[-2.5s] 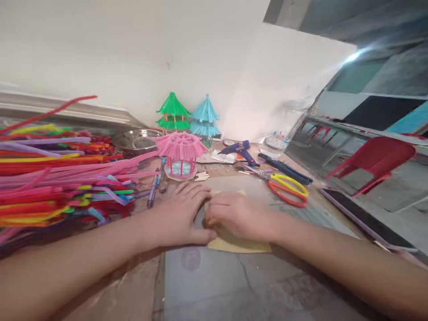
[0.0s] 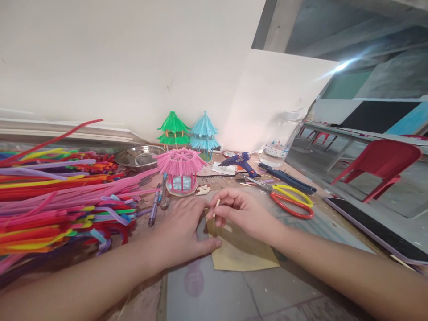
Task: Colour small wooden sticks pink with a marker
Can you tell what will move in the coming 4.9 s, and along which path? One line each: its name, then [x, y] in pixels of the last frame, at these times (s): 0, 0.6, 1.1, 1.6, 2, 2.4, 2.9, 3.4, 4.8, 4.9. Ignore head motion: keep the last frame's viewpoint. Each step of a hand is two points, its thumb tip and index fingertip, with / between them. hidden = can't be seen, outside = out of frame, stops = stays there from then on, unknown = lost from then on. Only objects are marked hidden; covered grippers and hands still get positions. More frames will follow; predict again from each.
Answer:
small wooden stick: [216, 208] [216, 210] [214, 219] hidden hidden hidden hidden [220, 200] [213, 210] [214, 210]
left hand: [216, 240]/[213, 222] [218, 251]/[220, 210] [222, 252]/[216, 218] [218, 250]/[216, 216] [219, 250]/[216, 216] [219, 251]/[216, 214] [216, 251]/[213, 214] [219, 251]/[213, 211] [219, 250]/[216, 225] [219, 250]/[217, 222]
right hand: [210, 210]/[213, 208] [211, 216]/[209, 210] [210, 223]/[209, 231] [211, 232]/[212, 241] [213, 223]/[212, 229] [214, 227]/[215, 234] [215, 233]/[215, 239] [216, 196]/[222, 205] [214, 217]/[203, 205] [215, 217]/[212, 213]

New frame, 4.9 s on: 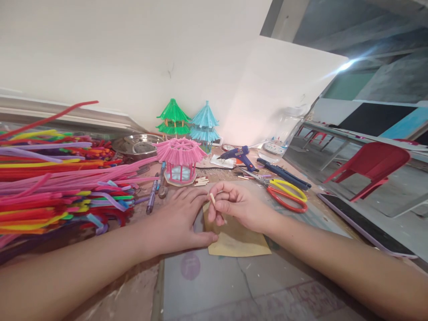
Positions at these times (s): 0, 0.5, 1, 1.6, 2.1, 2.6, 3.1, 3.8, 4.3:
small wooden stick: [213, 199] [216, 201] [215, 205] [214, 208] [210, 204] hidden hidden hidden [218, 195]
left hand: [214, 238]/[214, 211] [213, 235]/[217, 210] [214, 237]/[214, 208] [216, 237]/[214, 201] [216, 237]/[213, 203] [213, 237]/[214, 203] [214, 238]/[212, 203] [213, 238]/[211, 202] [207, 200]/[213, 204]
right hand: [214, 205]/[211, 201] [217, 202]/[215, 205] [216, 196]/[213, 193] [213, 203]/[212, 210] [212, 207]/[212, 216] [211, 206]/[209, 215] [213, 203]/[212, 212] [214, 203]/[215, 211] [220, 188]/[216, 197]

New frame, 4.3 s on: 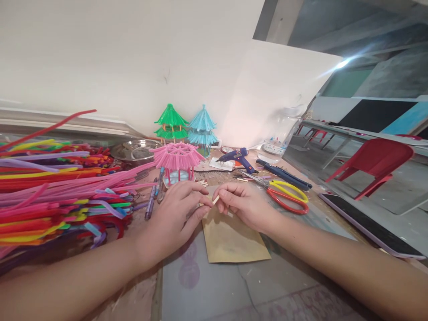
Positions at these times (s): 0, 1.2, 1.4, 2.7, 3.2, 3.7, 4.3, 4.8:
yellow sandpaper sheet: [232, 232] [235, 235] [235, 240] [237, 248] [234, 234] [234, 238] stops
small wooden stick: [216, 200] [209, 210] hidden hidden [214, 192] [211, 198] [214, 198] [214, 187]
left hand: [205, 205]/[212, 209] [214, 237]/[211, 209] [214, 237]/[208, 212] [211, 239]/[208, 214] [214, 230]/[209, 210] [203, 202]/[207, 205] [204, 201]/[205, 207] [210, 219]/[205, 204]
right hand: [217, 192]/[214, 202] [209, 204]/[208, 209] [204, 209]/[205, 215] [205, 217]/[205, 227] [216, 186]/[217, 195] [212, 195]/[209, 199] [207, 205]/[204, 204] [212, 191]/[205, 187]

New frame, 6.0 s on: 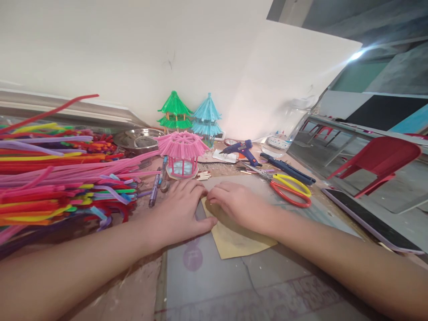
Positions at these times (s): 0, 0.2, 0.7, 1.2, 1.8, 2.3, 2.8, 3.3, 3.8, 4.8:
yellow sandpaper sheet: [237, 233] [237, 234] [240, 229] [239, 229] [242, 225] [245, 228] [230, 209] [227, 210] [231, 197] [224, 207]
left hand: [212, 219]/[207, 202] [212, 218]/[207, 201] [213, 206]/[208, 198] [206, 196]/[206, 203] [213, 226]/[214, 221] [207, 227]/[219, 208] [211, 223]/[208, 204] [205, 215]/[211, 201] [202, 219]/[210, 200] [205, 220]/[209, 203]
right hand: [212, 201]/[211, 208] [212, 202]/[207, 206] [212, 185]/[216, 191] [206, 190]/[208, 195] [205, 183]/[215, 191] [211, 184]/[214, 191] [211, 186]/[213, 192] [209, 201]/[211, 208] [204, 207]/[207, 218] [207, 198]/[210, 206]

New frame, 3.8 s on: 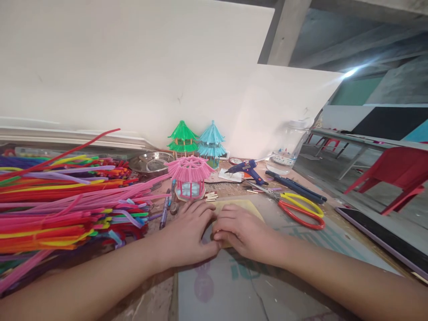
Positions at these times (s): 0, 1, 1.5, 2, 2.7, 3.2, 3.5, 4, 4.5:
yellow sandpaper sheet: [241, 219] [234, 229] [235, 229] [238, 225] [237, 231] [237, 231] [240, 226] [239, 225] [240, 221]
small wooden stick: hidden hidden hidden hidden [227, 210] [219, 214] [231, 196] hidden hidden
left hand: [213, 242]/[221, 222] [216, 243]/[220, 225] [216, 242]/[219, 224] [217, 242]/[219, 224] [219, 215]/[224, 219] [216, 220]/[218, 219] [218, 234]/[218, 222] [217, 233]/[217, 222] [217, 230]/[217, 220]
right hand: [215, 229]/[218, 241] [218, 219]/[221, 228] [218, 220]/[221, 229] [219, 223]/[221, 232] [227, 203]/[222, 211] [221, 213]/[222, 212] [233, 198]/[229, 198] [221, 181]/[217, 181] [251, 191]/[246, 192]

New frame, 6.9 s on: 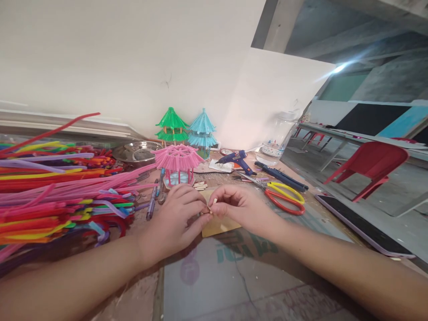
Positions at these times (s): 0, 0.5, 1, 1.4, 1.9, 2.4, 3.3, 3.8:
yellow sandpaper sheet: [223, 221] [223, 217] [222, 214] [224, 208] [224, 206] [222, 211] [221, 215] [223, 216]
small wooden stick: [214, 202] [213, 210] [212, 217] [211, 222] [210, 222] [213, 218] [216, 206] [219, 196]
left hand: [209, 212]/[206, 220] [206, 228]/[209, 207] stops
right hand: [209, 207]/[212, 207] [208, 214]/[209, 220] [210, 215]/[212, 224] [211, 216]/[213, 225] [211, 216]/[212, 222] [211, 214]/[213, 221] [215, 209]/[216, 216] [220, 194]/[218, 202]

